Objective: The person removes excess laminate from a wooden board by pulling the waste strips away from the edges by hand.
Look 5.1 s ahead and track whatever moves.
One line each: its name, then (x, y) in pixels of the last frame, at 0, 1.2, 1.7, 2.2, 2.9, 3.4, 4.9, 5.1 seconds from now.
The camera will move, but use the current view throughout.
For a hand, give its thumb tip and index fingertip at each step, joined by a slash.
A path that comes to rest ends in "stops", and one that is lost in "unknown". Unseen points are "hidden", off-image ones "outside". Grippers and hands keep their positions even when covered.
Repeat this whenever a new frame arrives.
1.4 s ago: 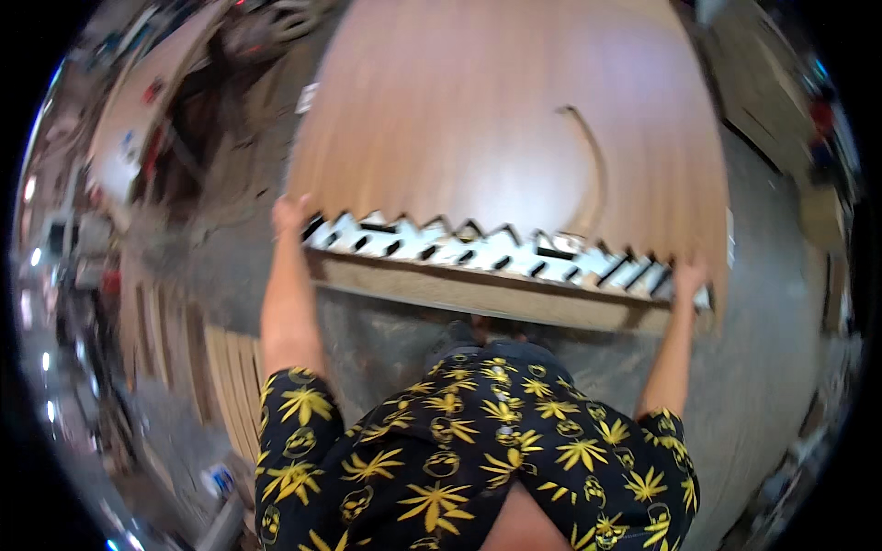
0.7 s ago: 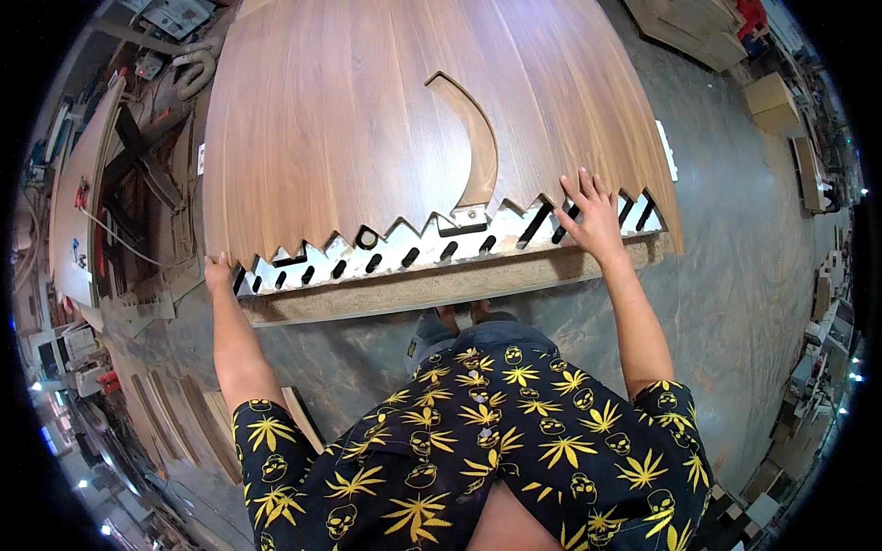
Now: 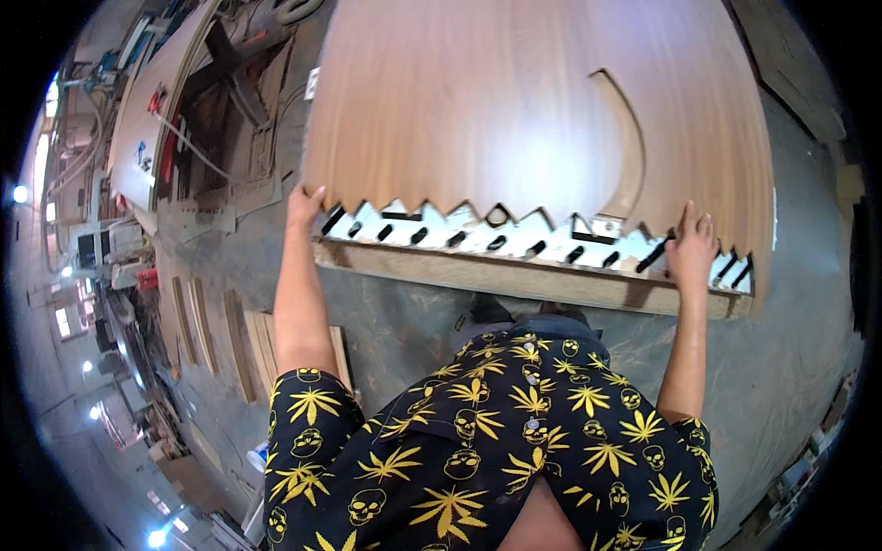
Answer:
wood-grain laminated board with zigzag edge: (531, 83) (473, 76) (450, 77) (430, 91) (427, 87) (467, 73) (439, 65) (442, 66)
left hand: (319, 193)/(305, 191) (337, 194)/(312, 184) (335, 194)/(312, 184) (337, 192)/(316, 185) (337, 194)/(316, 186) (334, 193)/(312, 180) (333, 212)/(315, 185) (332, 210)/(318, 185)
right hand: (673, 236)/(688, 201) (599, 223)/(629, 193) (603, 219)/(635, 184) (635, 146)/(636, 168) (623, 152)/(627, 169) (603, 193)/(624, 169) (637, 154)/(664, 171) (641, 155)/(667, 176)

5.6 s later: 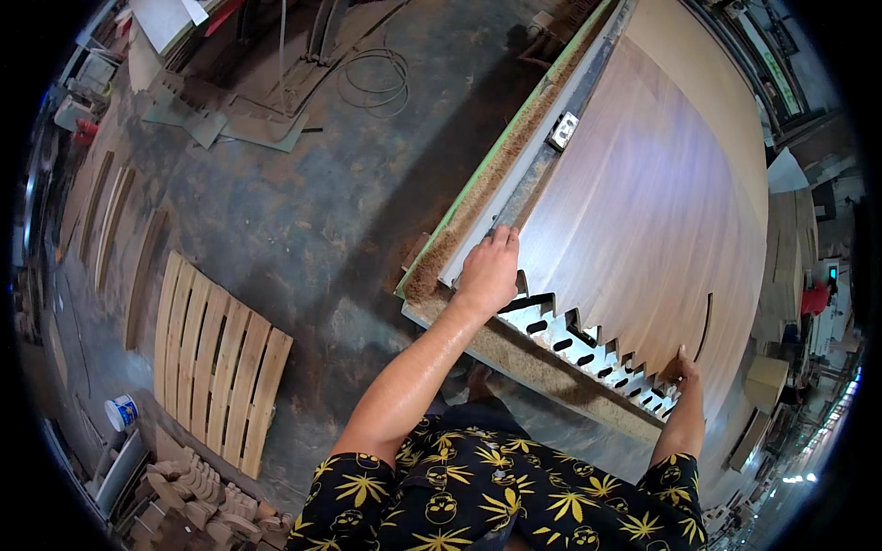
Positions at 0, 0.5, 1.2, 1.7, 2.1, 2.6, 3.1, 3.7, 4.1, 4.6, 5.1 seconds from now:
wood-grain laminated board with zigzag edge: (644, 214) (646, 215) (648, 216) (646, 216) (645, 217) (645, 216) (645, 215) (645, 215) (647, 218) (650, 224) (656, 236)

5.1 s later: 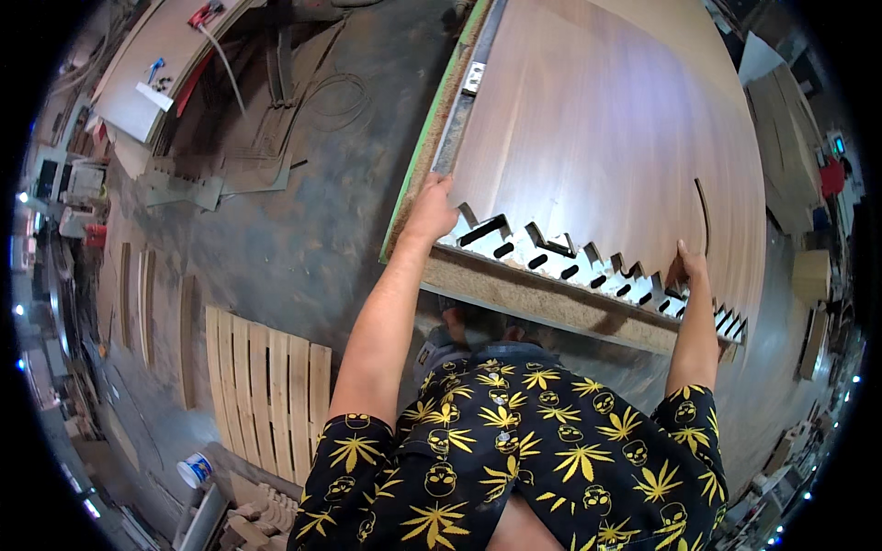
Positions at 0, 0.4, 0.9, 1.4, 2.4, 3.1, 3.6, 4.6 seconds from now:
wood-grain laminated board with zigzag edge: (606, 138) (628, 139) (648, 160) (670, 166) (685, 184) (682, 180) stops
left hand: (455, 209)/(454, 176) (440, 208)/(435, 170) (531, 245)/(527, 205) (520, 241)/(506, 191) (518, 234)/(493, 189) (506, 232)/(487, 191) (511, 231)/(492, 194) (521, 233)/(503, 195)
right hand: (678, 241)/(689, 248) (669, 235)/(690, 248) (661, 261)/(682, 246) (707, 303)/(716, 290) (708, 294)/(712, 287) stops

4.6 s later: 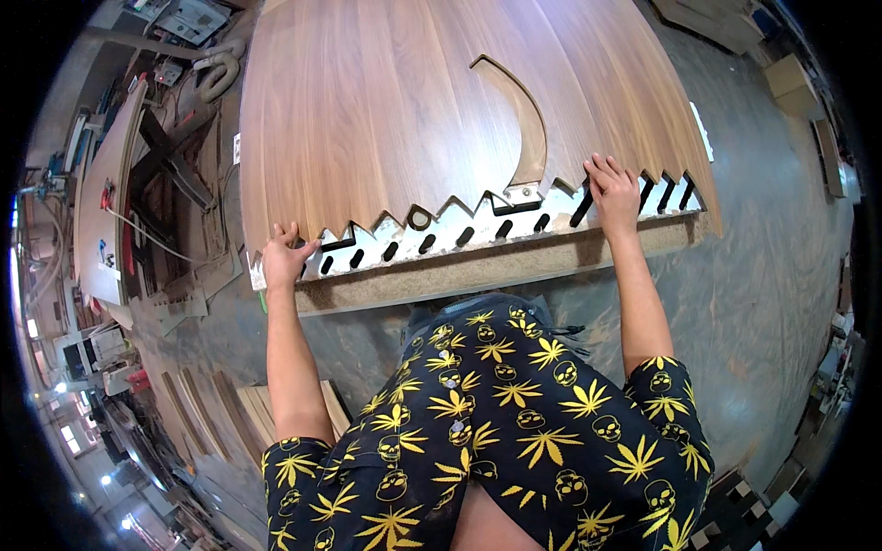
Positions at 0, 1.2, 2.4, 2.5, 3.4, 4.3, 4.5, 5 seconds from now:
wood-grain laminated board with zigzag edge: (441, 83) (394, 95) (359, 114) (357, 115) (367, 103) (359, 96) (360, 101) (360, 106)
left hand: (317, 245)/(294, 224) (326, 246)/(302, 219) (330, 238)/(305, 213) (330, 238)/(304, 213) (293, 224)/(255, 226) (287, 229)/(264, 220) stops
right hand: (594, 178)/(590, 164) (590, 172)/(596, 154) (428, 211)/(422, 179) (424, 210)/(420, 179) (408, 192)/(394, 163) stops

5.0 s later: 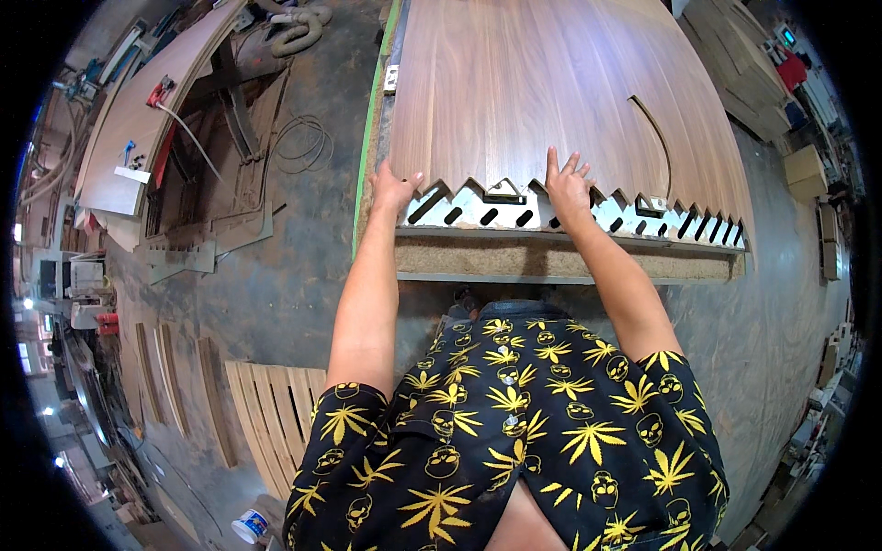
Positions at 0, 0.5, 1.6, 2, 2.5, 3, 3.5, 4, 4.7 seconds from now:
wood-grain laminated board with zigzag edge: (551, 91) (560, 91) (626, 103) (629, 103) (630, 103) (630, 103) (680, 121) stops
left hand: (421, 177)/(389, 159) (411, 178)/(388, 159) (523, 227)/(509, 205) (585, 232)/(580, 208) (596, 233)/(591, 212) (581, 252)/(573, 231) (558, 280)/(545, 263) (567, 265)/(556, 245) (551, 295)/(538, 279)
right hand: (565, 179)/(556, 147) (558, 193)/(552, 159) (732, 201)/(736, 199) (731, 199)/(735, 201) (731, 203)/(731, 200) (736, 218)/(735, 208) (737, 224)/(736, 217) (738, 223)/(737, 217) (739, 223)/(738, 210)

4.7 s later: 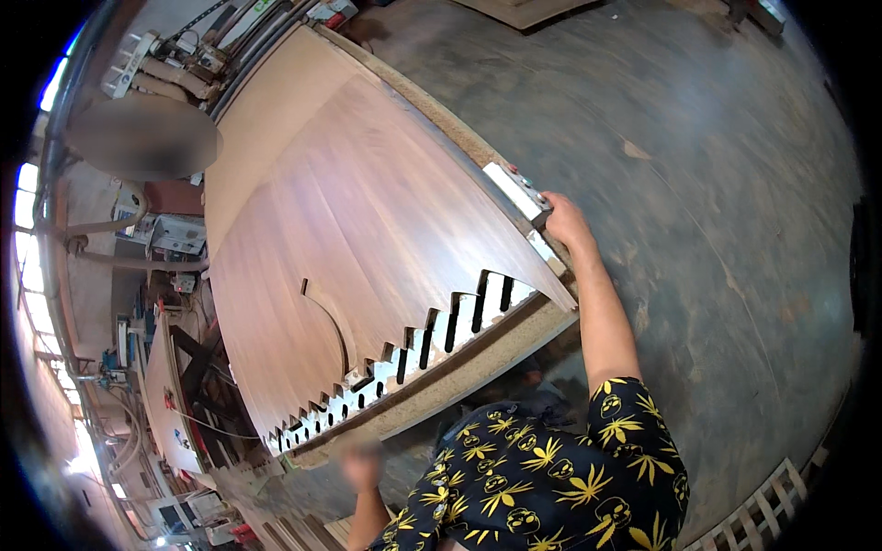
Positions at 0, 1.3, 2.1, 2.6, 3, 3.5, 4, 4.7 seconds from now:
wood-grain laminated board with zigzag edge: (342, 251) (352, 246) (316, 259) (312, 302) (314, 292) (331, 293) (334, 287) (341, 278)
left hand: (374, 453)/(362, 446) (359, 443)/(345, 433) (366, 459)/(358, 455) (288, 441)/(282, 443) (279, 422)/(274, 427) stops
right hand: (555, 215)/(546, 194) (520, 251)/(523, 231) (516, 242)/(524, 226) (546, 214)/(555, 199) (564, 207)/(572, 189) (560, 214)/(571, 201) (563, 216)/(572, 203) (560, 224)/(572, 208)

